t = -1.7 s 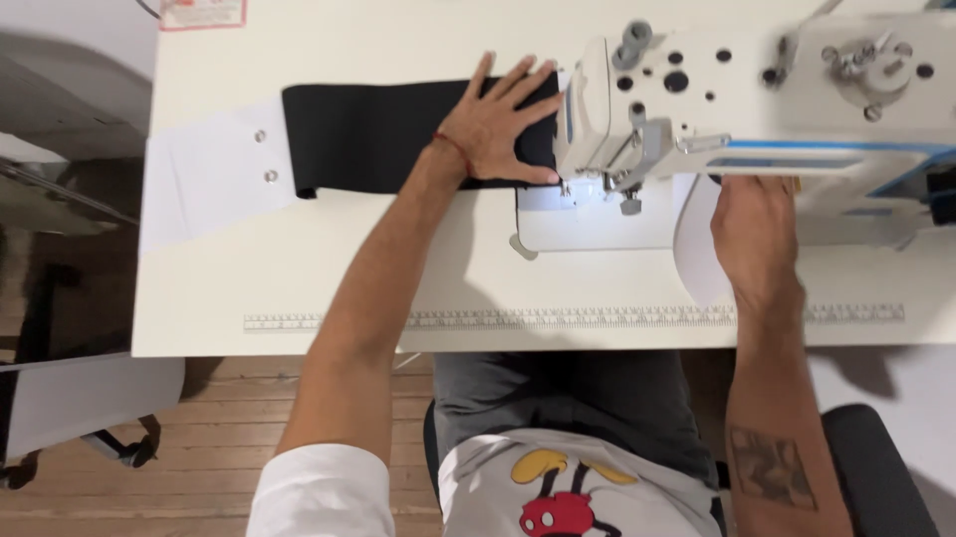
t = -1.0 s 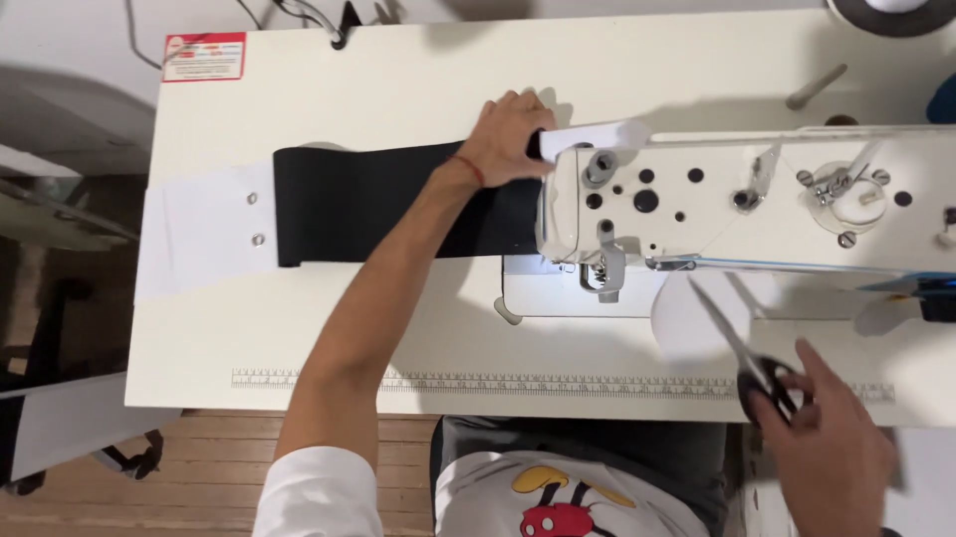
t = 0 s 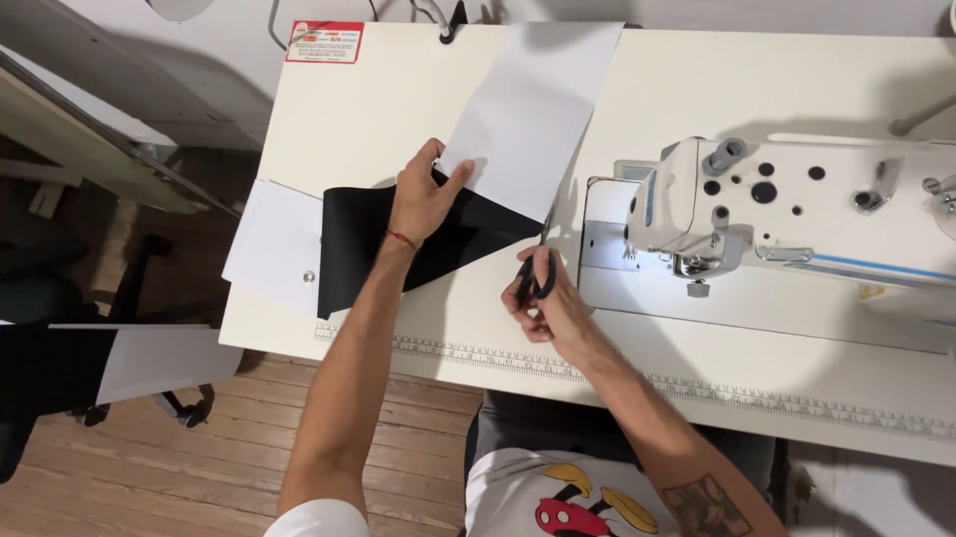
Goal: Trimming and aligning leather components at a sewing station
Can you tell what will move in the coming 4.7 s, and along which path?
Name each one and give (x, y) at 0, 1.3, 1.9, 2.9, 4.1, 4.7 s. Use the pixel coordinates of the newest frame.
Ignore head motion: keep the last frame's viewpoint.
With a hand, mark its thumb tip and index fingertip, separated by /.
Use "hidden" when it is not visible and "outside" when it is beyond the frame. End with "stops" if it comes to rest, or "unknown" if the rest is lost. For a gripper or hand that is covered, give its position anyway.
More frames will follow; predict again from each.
black and white leather strip with eyelets: (411, 239) (413, 237) (407, 238) (397, 235) (302, 186) (508, 288)
black-handled scissors: (542, 251) (452, 230) (447, 195) (803, 345) (778, 335) (778, 335)
left hand: (470, 161)/(456, 163) (414, 149)/(414, 154) (427, 179)/(421, 179) (391, 201)/(360, 172) unknown
right hand: (545, 249)/(520, 257) (479, 231)/(431, 256) (456, 202)/(432, 217) (815, 385)/(833, 348) (602, 334)/(607, 285) (672, 327)/(698, 298)

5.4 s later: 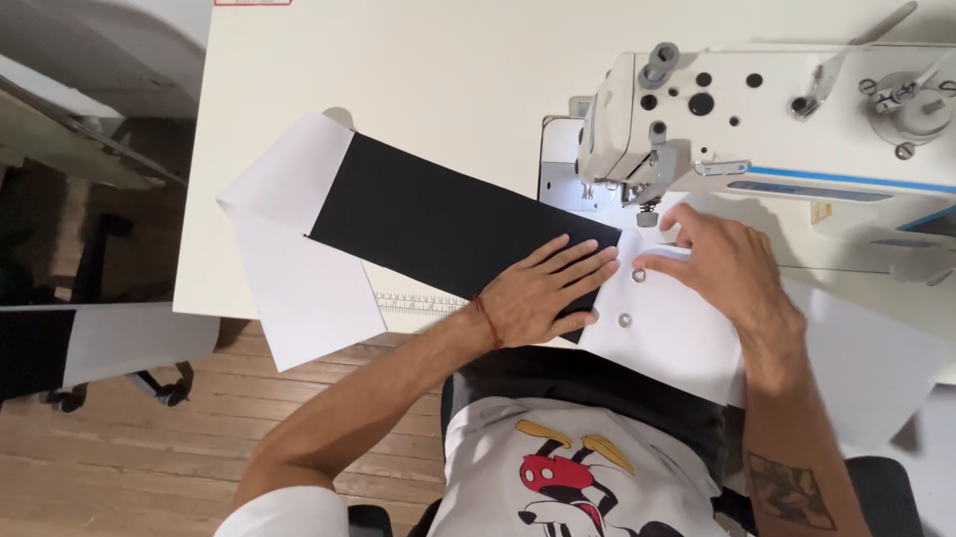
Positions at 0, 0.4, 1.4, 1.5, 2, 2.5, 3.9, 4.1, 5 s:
black and white leather strip with eyelets: (460, 231) (448, 244) (438, 262) (441, 262) (441, 262) (440, 262) (437, 240) stops
left hand: (595, 321)/(615, 264) (592, 322)/(602, 263) (570, 303)/(598, 230) (566, 305)/(598, 234) (589, 288)/(586, 241) (588, 290)/(589, 241) (587, 265)/(589, 212) stops
right hand: (637, 266)/(667, 232) (571, 313)/(589, 251) (582, 313)/(586, 279) (587, 318)/(584, 288) (598, 346)/(579, 326) (583, 342)/(581, 331) (558, 342)/(573, 303) (560, 342)/(573, 304) (798, 283)/(848, 267)

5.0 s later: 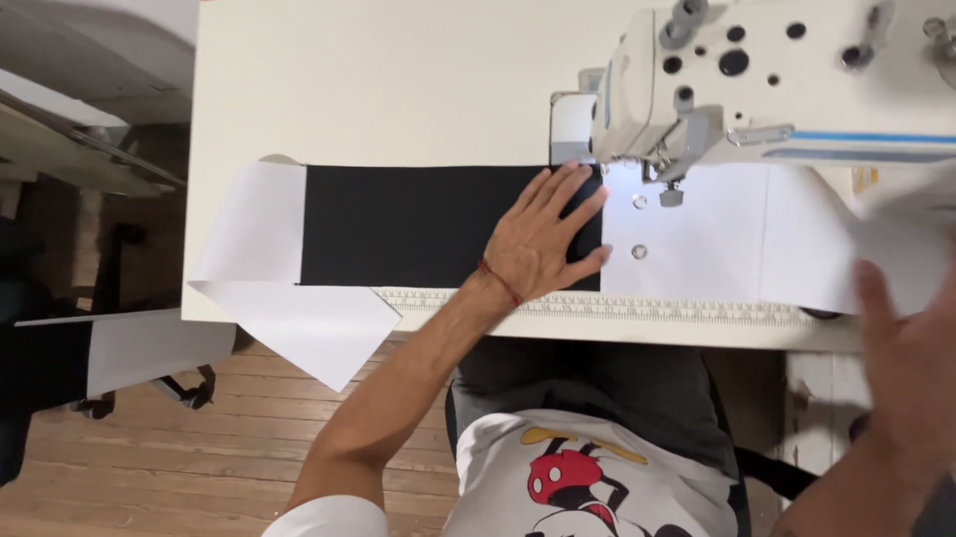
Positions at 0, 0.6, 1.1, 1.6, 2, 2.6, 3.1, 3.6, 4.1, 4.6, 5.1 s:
black and white leather strip with eyelets: (451, 227) (444, 232) (449, 227) (455, 225) (454, 214) (452, 206) (455, 196) (455, 188) (456, 179) (454, 173) (452, 169)
left hand: (611, 246)/(607, 191) (601, 253)/(598, 201) (608, 250)/(605, 193) (611, 248)/(607, 183) (605, 250)/(603, 173) (606, 240)/(603, 164) (607, 229)/(602, 158) (605, 220)/(597, 156) (605, 211)/(593, 158) (603, 221)/(591, 160) (600, 219)/(592, 142)
right hand: (850, 252)/(909, 230) (879, 264)/(910, 255) (800, 265)/(847, 227) (607, 227)/(624, 177) (607, 222)/(625, 172) (609, 217)/(626, 172) (612, 206)/(629, 174) (611, 196)/(633, 176) (610, 226)/(615, 195) (608, 268)/(601, 228) (617, 265)/(605, 222)

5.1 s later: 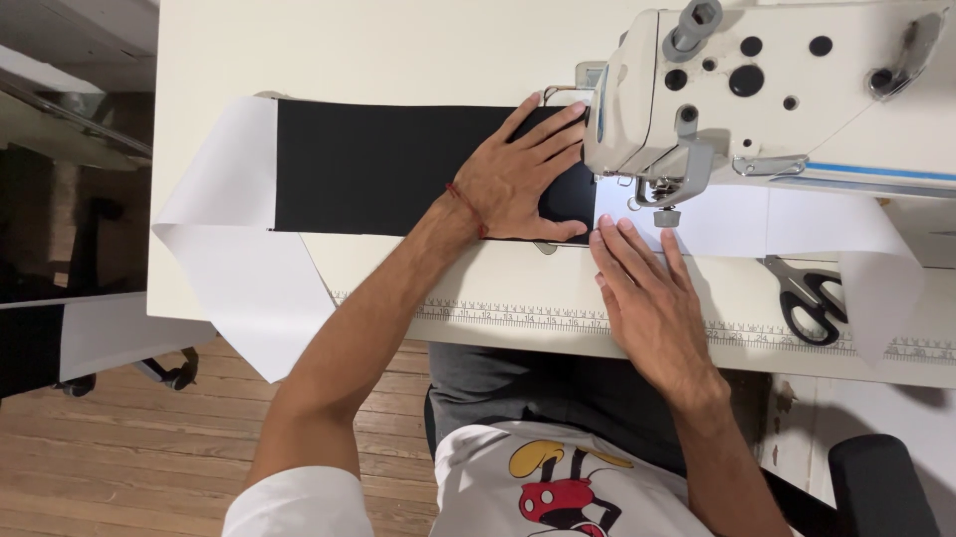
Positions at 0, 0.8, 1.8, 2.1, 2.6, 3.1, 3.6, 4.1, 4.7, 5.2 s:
black and white leather strip with eyelets: (433, 170) (433, 146) (436, 122) (434, 120) (435, 112) (428, 113) (427, 106) (429, 106) (417, 124) (371, 151)
black-handled scissors: (790, 282) (790, 282) (790, 282) (790, 282) (790, 282) (790, 282) (790, 282) (778, 282) (772, 306) (522, 239)
left hand: (588, 229)/(583, 145) (587, 207)/(574, 132) (586, 188)/(579, 131) (585, 183)/(605, 110) (583, 174)/(592, 105) (574, 167)/(588, 96) (572, 166)/(589, 100) (576, 109)/(600, 66) (583, 37)/(561, 41) (431, 24)/(421, 46)
right hand: (604, 278)/(593, 233) (600, 262)/(599, 215) (592, 250)/(606, 193) (592, 249)/(613, 191) (661, 280)/(672, 242) (851, 298)/(955, 254) (855, 301)/(944, 259) (795, 321)/(816, 288) (756, 358)/(761, 307) (557, 249)/(501, 244)

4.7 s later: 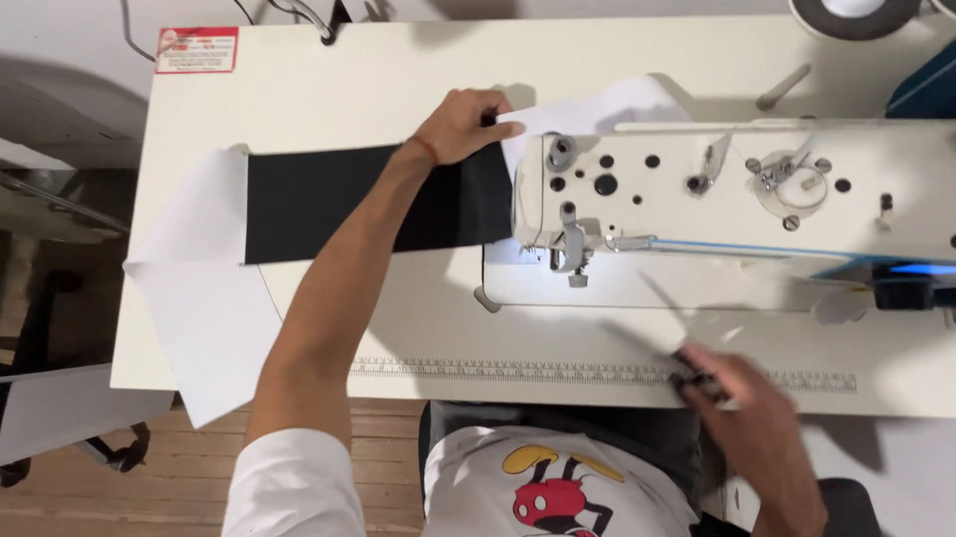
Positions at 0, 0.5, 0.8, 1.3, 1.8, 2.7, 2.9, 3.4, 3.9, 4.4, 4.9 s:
black and white leather strip with eyelets: (381, 201) (340, 225) (338, 227) (379, 257) (351, 250) (327, 245) (327, 245) (327, 245) (317, 262) (230, 406) outside
black-handled scissors: (684, 346) (470, 298) (472, 247) (444, 276) (382, 277) (365, 301) (470, 350) (637, 318) (618, 336) (529, 431) hidden
left hand: (519, 131)/(502, 134) (392, 122)/(384, 138) (396, 133)/(389, 144) (424, 180)/(421, 191) (359, 170)/(355, 181) (196, 339)/(181, 348) (13, 504)/(35, 476) (327, 146)/(336, 148) (351, 183)/(355, 160) (112, 456)/(72, 404) outside
right hand: (685, 395)/(685, 348) (503, 306)/(457, 303) (481, 247)/(462, 251) (481, 272)/(440, 279) (424, 273)/(389, 291) (402, 332)/(391, 310) (498, 383)/(481, 345) (650, 354)/(664, 317) (628, 358)/(634, 333) (356, 455)/(356, 370) outside/(111, 492)

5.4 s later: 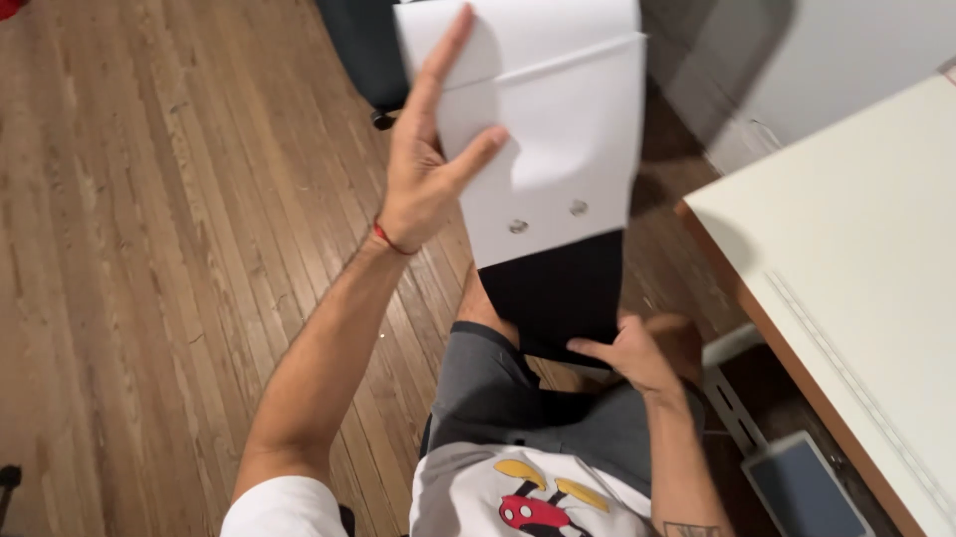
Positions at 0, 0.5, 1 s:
black and white leather strip with eyelets: (556, 298) (487, 257) (510, 38)
left hand: (505, 126)/(458, 21) (328, 78)/(238, 4) outside
right hand: (567, 344)/(572, 317) (564, 306)/(556, 288) (548, 75)/(554, 54)

